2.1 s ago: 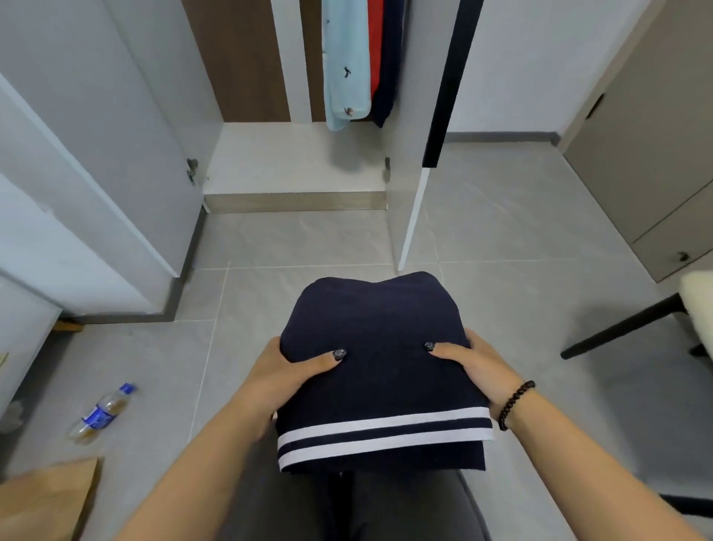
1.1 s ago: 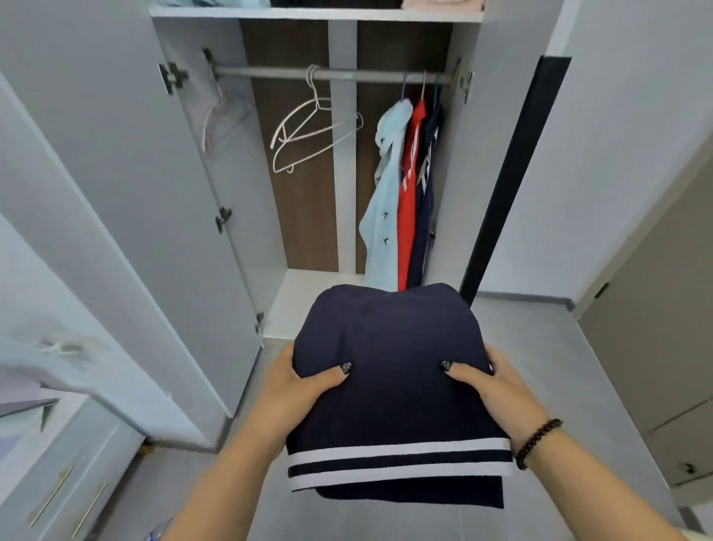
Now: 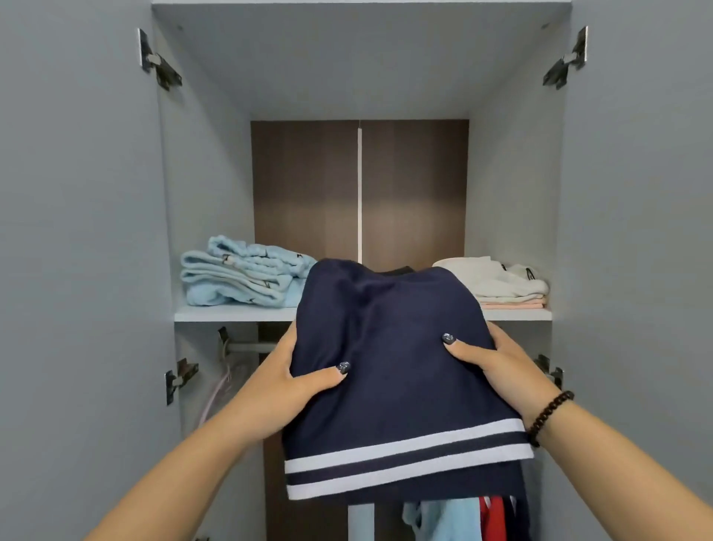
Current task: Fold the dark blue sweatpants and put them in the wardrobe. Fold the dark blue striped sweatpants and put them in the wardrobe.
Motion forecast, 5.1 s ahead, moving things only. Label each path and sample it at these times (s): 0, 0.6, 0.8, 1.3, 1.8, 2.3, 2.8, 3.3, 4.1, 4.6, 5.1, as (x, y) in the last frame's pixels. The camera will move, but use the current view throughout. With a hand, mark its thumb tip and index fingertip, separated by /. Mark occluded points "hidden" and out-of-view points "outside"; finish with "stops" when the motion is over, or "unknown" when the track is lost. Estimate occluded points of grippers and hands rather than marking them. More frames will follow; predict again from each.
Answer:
dark blue sweatpants with white trim: (399, 379) (385, 245) (374, 282) (381, 278) (380, 273) (387, 278) stops
left hand: (347, 365)/(330, 304) (348, 233)/(353, 220) (338, 272)/(332, 275) (367, 256)/(356, 253) (369, 271)/(361, 283) (319, 327)/(317, 307) (209, 468)/(214, 417) outside unknown
right hand: (441, 336)/(448, 317) (409, 232)/(419, 236) (400, 268)/(406, 271) (394, 260)/(399, 245) (388, 278)/(388, 270) (367, 330)/(370, 310) (299, 457)/(302, 398) outside unknown

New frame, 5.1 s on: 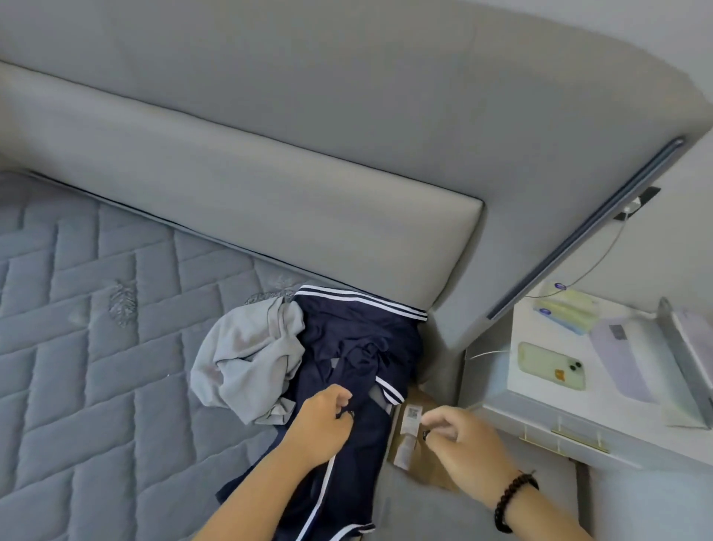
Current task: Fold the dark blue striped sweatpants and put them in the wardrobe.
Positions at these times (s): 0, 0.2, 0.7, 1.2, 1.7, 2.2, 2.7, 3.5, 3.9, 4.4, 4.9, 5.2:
dark blue sweatpants with white side stripes: (345, 385) (347, 394) (339, 412) (366, 414) outside hidden hidden hidden hidden hidden hidden hidden
left hand: (347, 412)/(352, 396) (334, 421)/(331, 404) (315, 441)/(310, 451) (422, 472)/(403, 492) outside unknown
right hand: (427, 435)/(416, 426) (394, 438)/(384, 432) (379, 463)/(372, 458) (395, 418)/(393, 421) outside unknown

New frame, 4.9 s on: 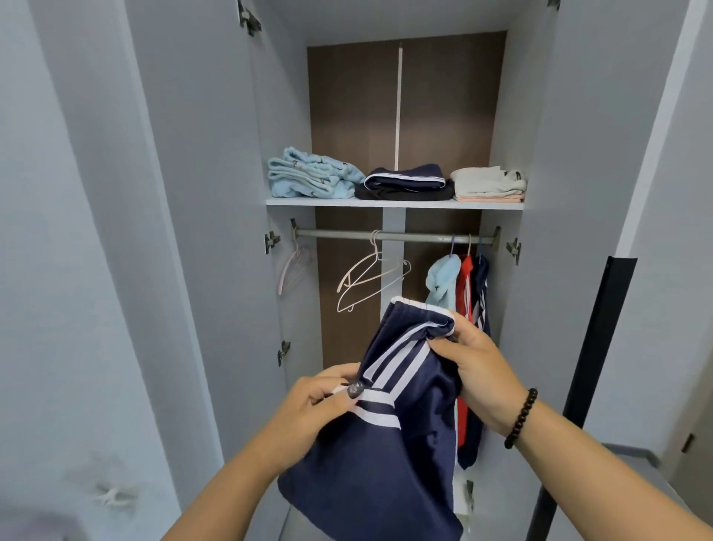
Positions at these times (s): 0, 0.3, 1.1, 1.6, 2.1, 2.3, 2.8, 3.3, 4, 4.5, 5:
dark blue sweatpants with white side stripes: (390, 441) (372, 441) (397, 453) (350, 446) (313, 456) (306, 450) (261, 473) (253, 483) outside outside outside
left hand: (357, 384)/(378, 401) (370, 379)/(357, 366) (375, 362)/(380, 365) (322, 359)/(305, 370) (326, 405)/(325, 380) (304, 424)/(307, 385) (246, 414)/(260, 379) (241, 424)/(253, 388) outside outside unknown
right hand: (423, 338)/(408, 315) (427, 321)/(408, 296) (423, 394)/(416, 380) (391, 369)/(391, 374) (340, 388)/(322, 371) (351, 399)/(325, 373) (304, 427)/(295, 390) (285, 435)/(288, 404) (304, 538)/outside outside outside

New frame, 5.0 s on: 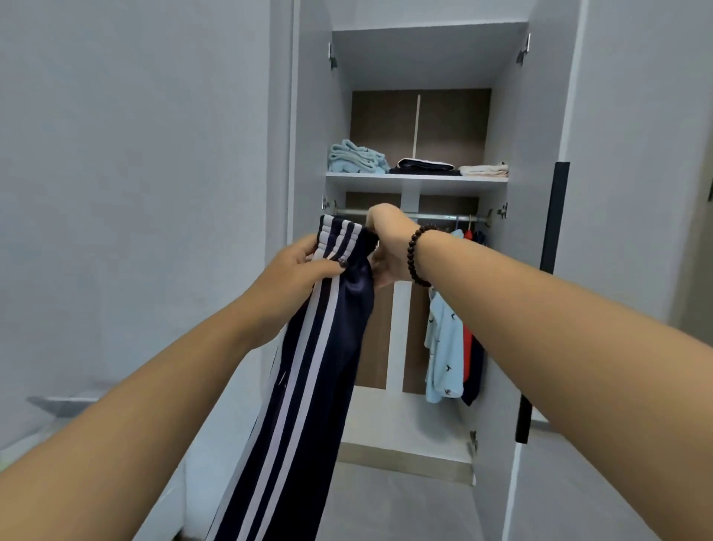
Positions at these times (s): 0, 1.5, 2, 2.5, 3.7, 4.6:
dark blue sweatpants with white side stripes: (310, 385) (444, 506) outside outside outside outside
left hand: (343, 268)/(358, 251) outside/(355, 516) unknown
right hand: (359, 231)/(345, 251) (608, 307)/(591, 304) unknown

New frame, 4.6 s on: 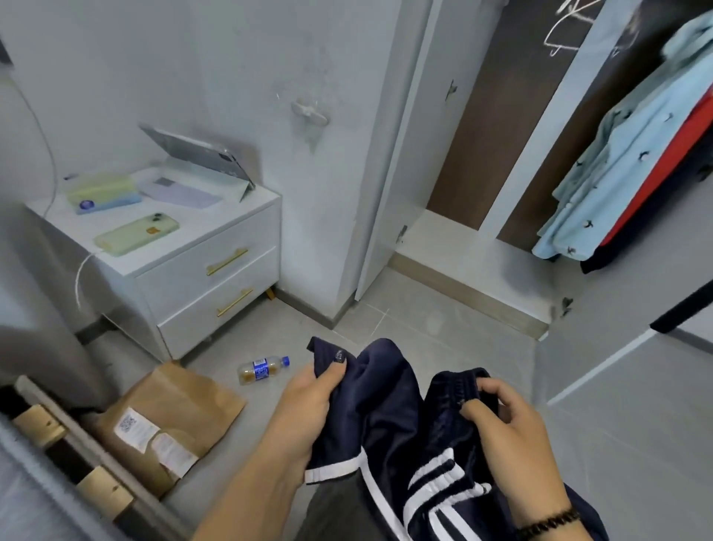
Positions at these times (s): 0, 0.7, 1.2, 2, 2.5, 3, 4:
dark blue sweatpants with white side stripes: (407, 452) outside outside (550, 484) (431, 189) (518, 453) outside
left hand: (346, 357)/(362, 370) (581, 503)/(637, 537) outside (578, 360)/(589, 308) (471, 259)/(325, 100) (493, 514)/(576, 447) (366, 454)/(349, 440)
right hand: (458, 407)/(454, 388) outside/(612, 520) (669, 540)/(682, 519) (616, 373)/(610, 336) outside outside outside

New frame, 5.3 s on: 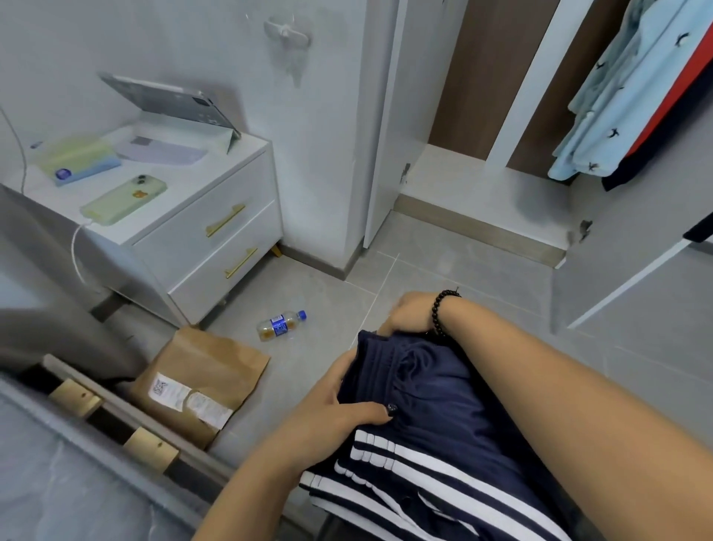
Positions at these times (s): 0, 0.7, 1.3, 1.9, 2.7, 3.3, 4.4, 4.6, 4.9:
dark blue sweatpants with white side stripes: (440, 435) (450, 444) (457, 460) (431, 454) (420, 449) (422, 465) (446, 471) (418, 444) (423, 457)
left hand: (390, 415)/(385, 349) (399, 426)/(389, 360) (387, 406)/(387, 358) (385, 405)/(376, 409) (483, 346)/(482, 318) (494, 392)/(458, 370) (489, 319)/(463, 319) (434, 356)/(405, 320) (378, 410)/(377, 423)
right hand: (375, 339)/(391, 338) (399, 304)/(404, 311) (407, 333)/(405, 344) (456, 386)/(479, 325) (517, 464)/(518, 473) (516, 492)/outside outside (535, 502)/(535, 509) (493, 454)/(477, 468)

